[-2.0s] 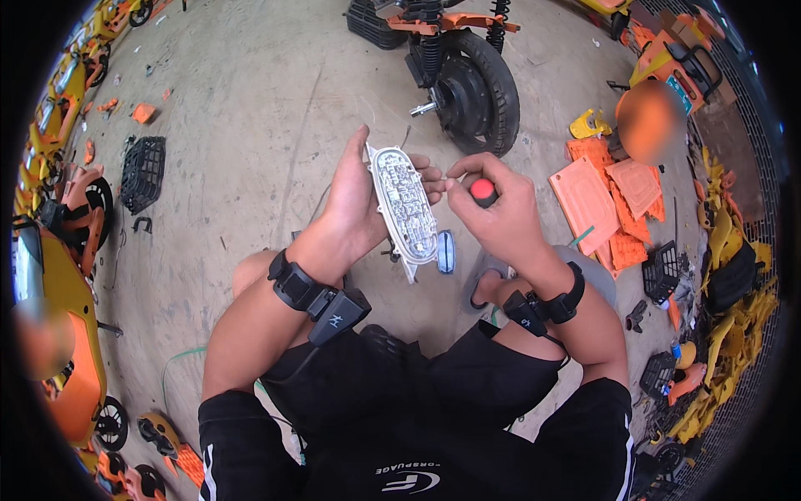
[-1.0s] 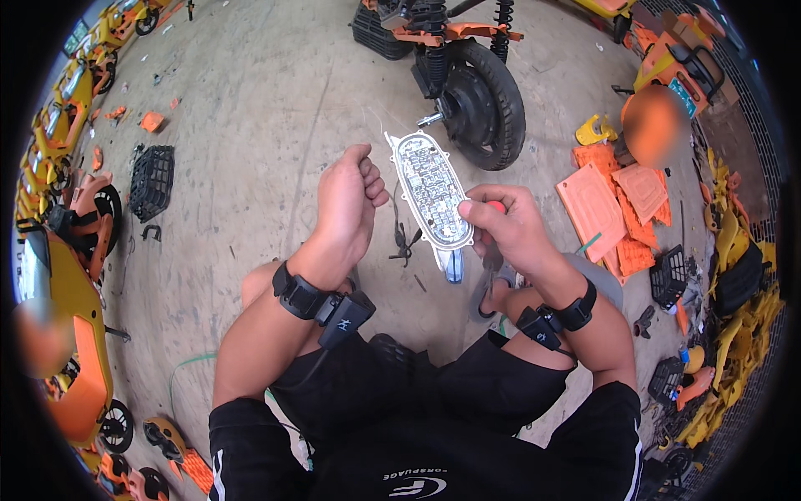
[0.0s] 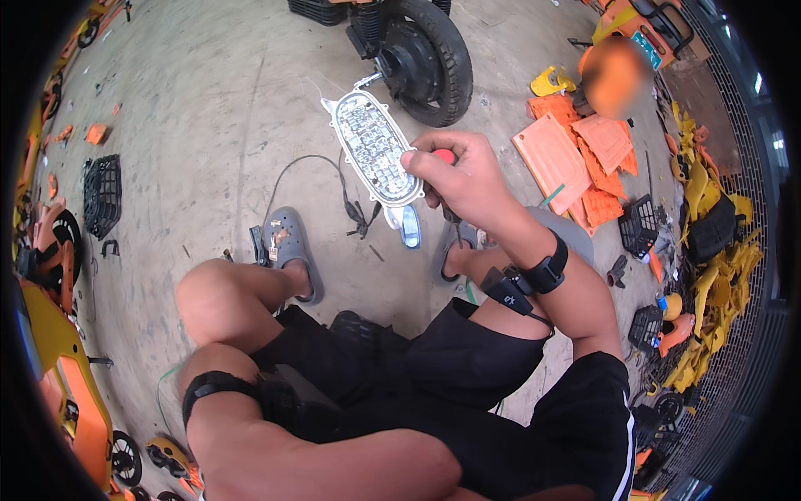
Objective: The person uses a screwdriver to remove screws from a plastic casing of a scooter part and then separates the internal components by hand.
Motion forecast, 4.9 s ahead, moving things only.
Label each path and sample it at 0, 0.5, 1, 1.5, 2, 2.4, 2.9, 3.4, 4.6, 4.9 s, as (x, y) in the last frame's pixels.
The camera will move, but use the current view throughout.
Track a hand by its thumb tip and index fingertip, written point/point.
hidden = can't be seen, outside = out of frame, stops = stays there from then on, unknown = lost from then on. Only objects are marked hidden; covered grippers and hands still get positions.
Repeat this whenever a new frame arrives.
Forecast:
silver oval lamp reflector housing: (376, 148) (363, 149) (377, 151) (356, 154) (366, 151) (362, 146) (370, 151) (370, 156) (362, 160) (371, 128)
red and black screwdriver: (442, 169) (428, 167) (440, 169) (422, 162) (429, 165) (429, 163) (441, 174) (429, 156) (425, 167) (432, 162)
left hand: (496, 484)/(496, 495) outside outside outside (476, 302)/(498, 282) (449, 261)/(441, 249) (471, 383)/(472, 371) (467, 428)/(455, 418) outside/(508, 470) (406, 200)/(405, 193)
right hand: (401, 158)/(402, 170) (388, 157)/(389, 169) (399, 162)/(401, 172) (383, 163)/(387, 171) (393, 167)/(398, 170) (394, 168)/(400, 170) (393, 156)/(399, 167) (383, 162)/(390, 167) (392, 171)/(399, 176) (397, 162)/(400, 166)

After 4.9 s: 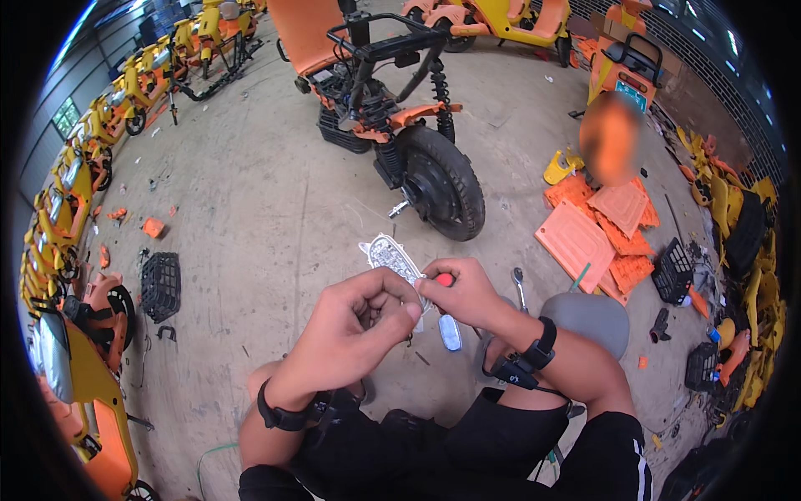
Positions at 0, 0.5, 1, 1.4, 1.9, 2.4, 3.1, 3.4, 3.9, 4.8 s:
silver oval lamp reflector housing: (394, 261) (409, 256) (419, 248) (413, 248) (406, 263) (402, 264) (394, 283) (382, 276) (401, 267) (394, 256)
red and black screwdriver: (444, 281) (460, 293) (460, 296) (459, 289) (459, 293) (457, 298) (452, 313) (451, 304) (459, 311) (465, 318)
left hand: (411, 316)/(411, 311) (346, 269)/(352, 252) (337, 267)/(361, 255) (354, 268)/(367, 253) (363, 265)/(381, 265) (366, 261)/(384, 276) (367, 251)/(391, 278) (360, 237)/(385, 272) (359, 226)/(395, 271) (371, 227)/(399, 262)
right hand: (416, 285)/(421, 287) (431, 265)/(431, 273) (440, 256)/(437, 266) (436, 254)/(435, 264) (432, 268)/(431, 274) (429, 267)/(426, 275) (421, 282)/(421, 292) (431, 261)/(422, 278) (457, 314)/(470, 317) (453, 281)/(456, 287)

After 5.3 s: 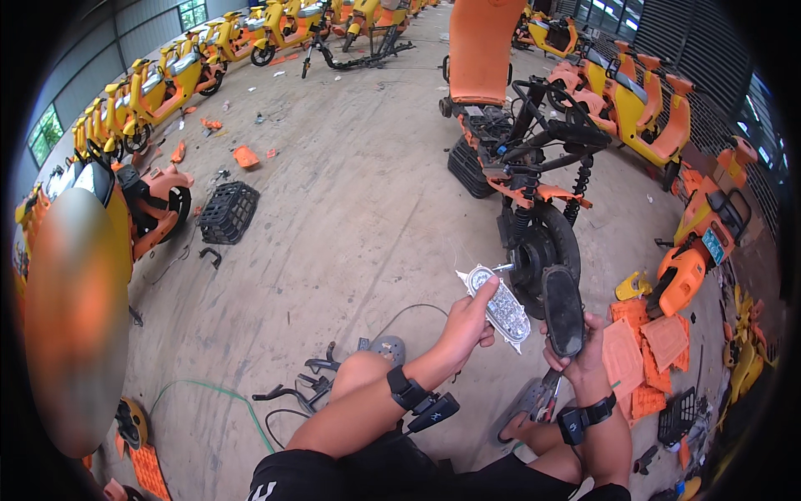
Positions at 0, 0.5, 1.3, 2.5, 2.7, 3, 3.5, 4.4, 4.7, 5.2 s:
silver oval lamp reflector housing: (499, 308) (498, 300) (494, 317) (483, 290) (485, 289) (486, 294) (499, 342) (513, 341) (485, 301) (478, 295)
red and black screwdriver: (548, 386) (551, 372) (550, 370) (542, 357) (537, 354) (532, 353) (550, 351) (537, 359) (528, 359) (529, 361)
dark glossy oval plastic cover: (563, 311) (530, 334) (530, 325) (507, 315) (510, 318) (512, 319) (526, 322) (504, 326) (511, 324) (508, 321)
left hand: (493, 278)/(500, 306) (517, 304)/(512, 310) (516, 308)/(509, 320) (516, 307)/(507, 313) (519, 312)/(512, 316) (520, 318)/(511, 319) (488, 284)/(502, 322) (510, 313)/(506, 324) (512, 315)/(504, 329) (506, 308)/(499, 324)
right hand: (591, 307)/(549, 310) (551, 329)/(515, 340) (538, 335)/(528, 331) (520, 336)/(528, 315) (505, 352)/(530, 310) (500, 354)/(528, 308) (532, 353)/(537, 306) (510, 357)/(531, 315) (498, 359)/(524, 313) (502, 358)/(523, 313)

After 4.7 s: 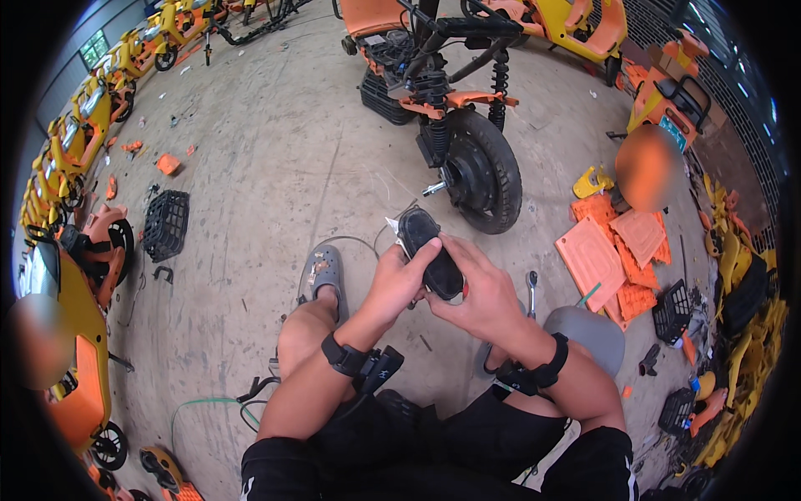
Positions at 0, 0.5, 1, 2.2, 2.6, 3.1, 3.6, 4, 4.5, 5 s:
silver oval lamp reflector housing: (400, 233) (390, 229) (383, 219) (432, 299) (409, 249) (432, 253) stops
red and black screwdriver: (466, 289) (467, 292) (480, 304) (487, 304) (483, 282) (506, 298) (493, 291) stops
dark glossy oval plastic cover: (431, 254) (424, 252) (419, 255) (421, 252) (419, 231) (431, 236) (428, 237) (430, 239) stops
left hand: (435, 242)/(434, 259) (424, 236)/(425, 255) (416, 233)/(419, 251) (410, 230)/(411, 253) (395, 222)/(417, 239) (408, 232)/(429, 241) (409, 235)/(429, 245) (413, 239)/(430, 249) (417, 238)/(437, 256) (418, 240)/(434, 256)
right hand: (430, 296)/(447, 237) (434, 295)/(444, 238) (436, 274)/(437, 268) (448, 258)/(446, 241) (451, 270)/(454, 255) (420, 283)/(416, 270) (414, 285)/(416, 277) (415, 290)/(416, 278) (416, 289)/(425, 281) (413, 289)/(422, 281)

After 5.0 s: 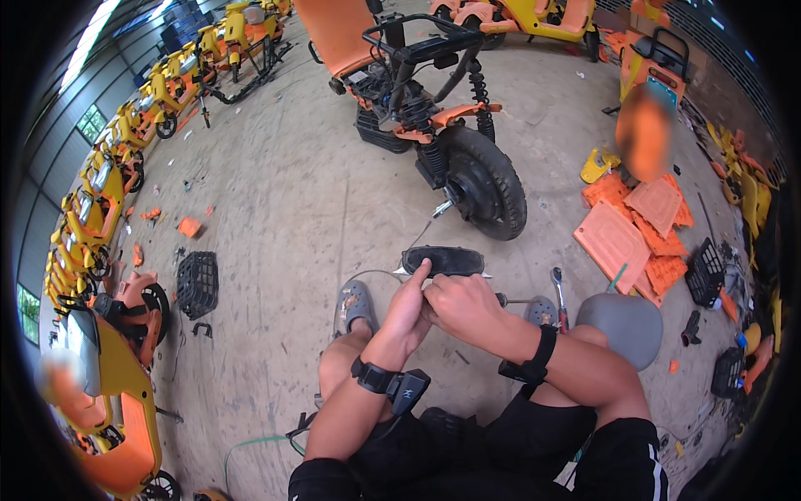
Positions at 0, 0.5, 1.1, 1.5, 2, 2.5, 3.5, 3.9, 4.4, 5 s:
silver oval lamp reflector housing: (443, 276) (400, 268) (441, 273) (440, 274) (442, 275) (390, 261) (383, 259) (387, 260) hidden hidden
red and black screwdriver: (503, 299) (510, 301) (509, 298) (506, 293) (502, 286) (497, 278) (506, 305) (502, 307) hidden hidden
dark glossy oval plastic cover: (443, 261) (441, 258) (442, 257) (440, 258) (442, 258) (432, 253) (420, 249) (428, 254) (417, 245) hidden
left hand: (427, 262)/(446, 274) (423, 259)/(445, 269) (422, 262)/(440, 268) (420, 259)/(440, 264) (427, 261)/(445, 269) (418, 253)/(440, 264) (403, 253)/(423, 259) (408, 253)/(430, 267) (426, 294)/(428, 277) (572, 341)/(573, 336)
right hand: (431, 309)/(438, 300) (436, 307)/(437, 298) (433, 307)/(438, 299) (434, 318)/(434, 308) (433, 318)/(429, 307) (462, 279)/(459, 268) (428, 304)/(423, 295) (421, 313)/(420, 306) (380, 292)/(381, 279) (417, 264)/(419, 254)

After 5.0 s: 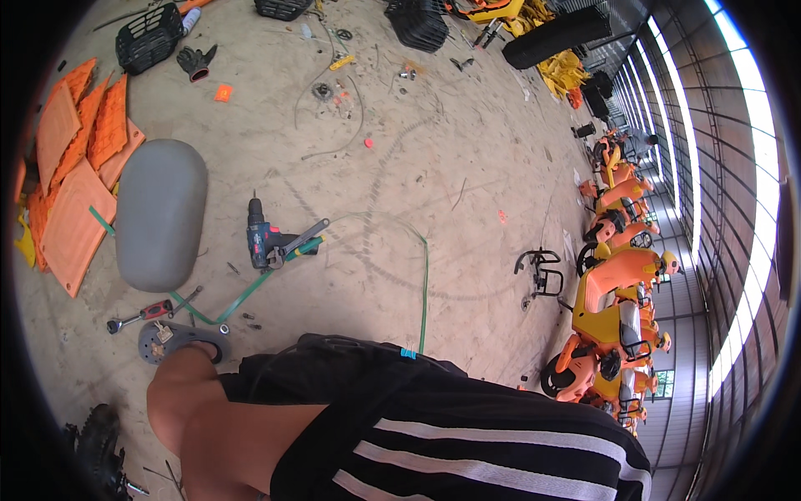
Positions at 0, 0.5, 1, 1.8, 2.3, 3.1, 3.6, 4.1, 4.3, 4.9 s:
left hand: (168, 321)/(162, 319) (164, 326)/(164, 333) (156, 475)/(170, 480) outside outside outside outside outside outside outside

